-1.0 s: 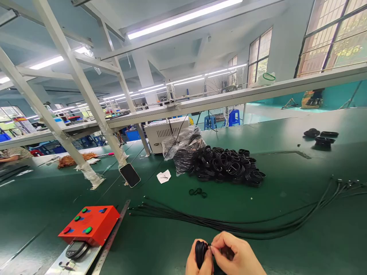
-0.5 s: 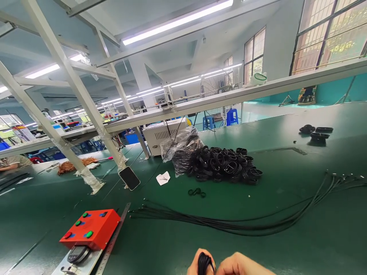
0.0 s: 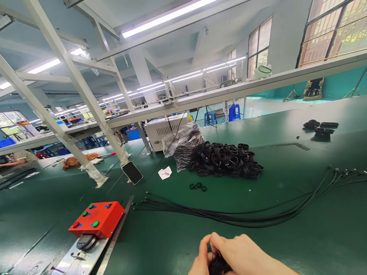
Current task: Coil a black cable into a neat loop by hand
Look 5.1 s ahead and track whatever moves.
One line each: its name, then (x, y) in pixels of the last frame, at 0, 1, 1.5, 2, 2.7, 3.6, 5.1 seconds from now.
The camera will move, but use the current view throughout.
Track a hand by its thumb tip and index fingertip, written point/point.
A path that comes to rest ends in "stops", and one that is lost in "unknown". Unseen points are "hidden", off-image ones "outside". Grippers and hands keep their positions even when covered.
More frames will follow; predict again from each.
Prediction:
coiled black cable: (218, 265) (217, 266) (216, 265) (211, 264) (211, 267) (212, 264) (209, 268)
right hand: outside/(217, 256) (222, 235)/(224, 235) (223, 267)/(228, 274) (223, 273)/outside (215, 245)/(221, 263) (212, 258)/(226, 265) outside

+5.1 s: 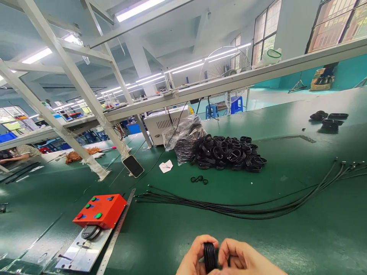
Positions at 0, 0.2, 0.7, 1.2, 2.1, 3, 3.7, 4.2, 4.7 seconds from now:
coiled black cable: (210, 258) (214, 260) (214, 253) (210, 247) (210, 257) (212, 257) (212, 263) (211, 264) (211, 255)
left hand: outside/(216, 241) outside/(219, 236) outside/(214, 222) (204, 240)/(207, 226) (210, 231)/(213, 233) (214, 255)/(214, 227) (206, 244)/(212, 238) (207, 250)/(213, 242) (203, 237)/(214, 229)
right hand: (214, 267)/(222, 265) (216, 264)/(228, 266) (213, 239)/(225, 251) (212, 271)/(220, 267) outside (214, 267)/outside (220, 270)/outside (216, 274)/outside (225, 235)/(227, 248)

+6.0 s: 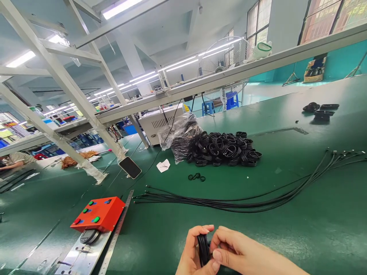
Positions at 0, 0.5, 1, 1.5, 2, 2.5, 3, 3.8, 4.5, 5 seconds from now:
coiled black cable: (204, 251) (209, 250) (208, 244) (211, 243) (210, 239) (212, 243) (213, 243) (210, 238) (211, 241) (213, 243)
left hand: (216, 262)/(207, 231) (225, 268)/(212, 223) (223, 260)/(209, 223) (225, 263)/(213, 222) (229, 260)/(215, 219) (226, 264)/(215, 224) (229, 264)/(216, 222) (226, 264)/(210, 216) (223, 265)/(207, 215) (218, 265)/(213, 231)
right hand: (213, 247)/(218, 254) (208, 242)/(219, 252) (206, 237)/(215, 243) (210, 246)/(223, 244) (206, 241)/(223, 246) (206, 233)/(223, 244) (211, 238)/(225, 243) (211, 242)/(220, 239) (219, 264)/(216, 235) (220, 274)/(204, 222)

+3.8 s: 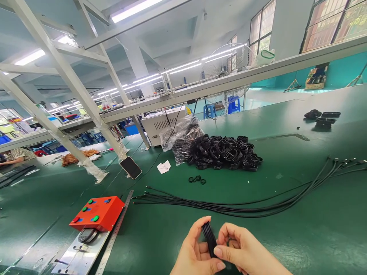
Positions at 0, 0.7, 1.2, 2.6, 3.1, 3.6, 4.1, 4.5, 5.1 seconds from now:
coiled black cable: (210, 241) (211, 245) (213, 247) (220, 272) (218, 272) (214, 258) (223, 266) (215, 252) (213, 249)
left hand: (226, 268)/(210, 219) (223, 269)/(208, 218) (218, 269)/(213, 234) unknown
right hand: (211, 246)/(220, 243) (219, 268)/(216, 239) outside/(205, 225) (235, 263)/outside (226, 267)/outside (223, 255)/(237, 269) (227, 267)/(227, 257) (221, 234)/(219, 234) (223, 258)/(230, 270)

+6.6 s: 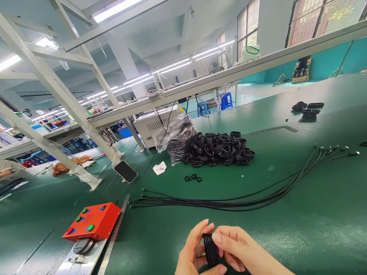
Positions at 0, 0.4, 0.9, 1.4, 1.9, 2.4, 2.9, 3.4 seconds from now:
left hand: (224, 265)/(208, 222) (223, 267)/(212, 231) (203, 247)/(207, 228) (221, 257)/(208, 221) (222, 260)/(212, 223) (221, 269)/(206, 224) outside/(211, 231) (226, 263)/(211, 228)
right hand: (211, 235)/(222, 250) (213, 223)/(219, 252) (212, 225)/(219, 240) (208, 227)/(222, 243) (207, 231)/(220, 242) (222, 265)/(210, 218) (213, 267)/(201, 238) (218, 243)/(217, 250)

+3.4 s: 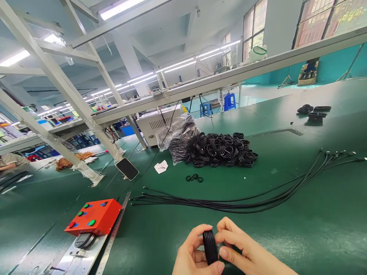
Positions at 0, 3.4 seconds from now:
right hand: (219, 244)/(218, 251) (228, 203)/(226, 209)

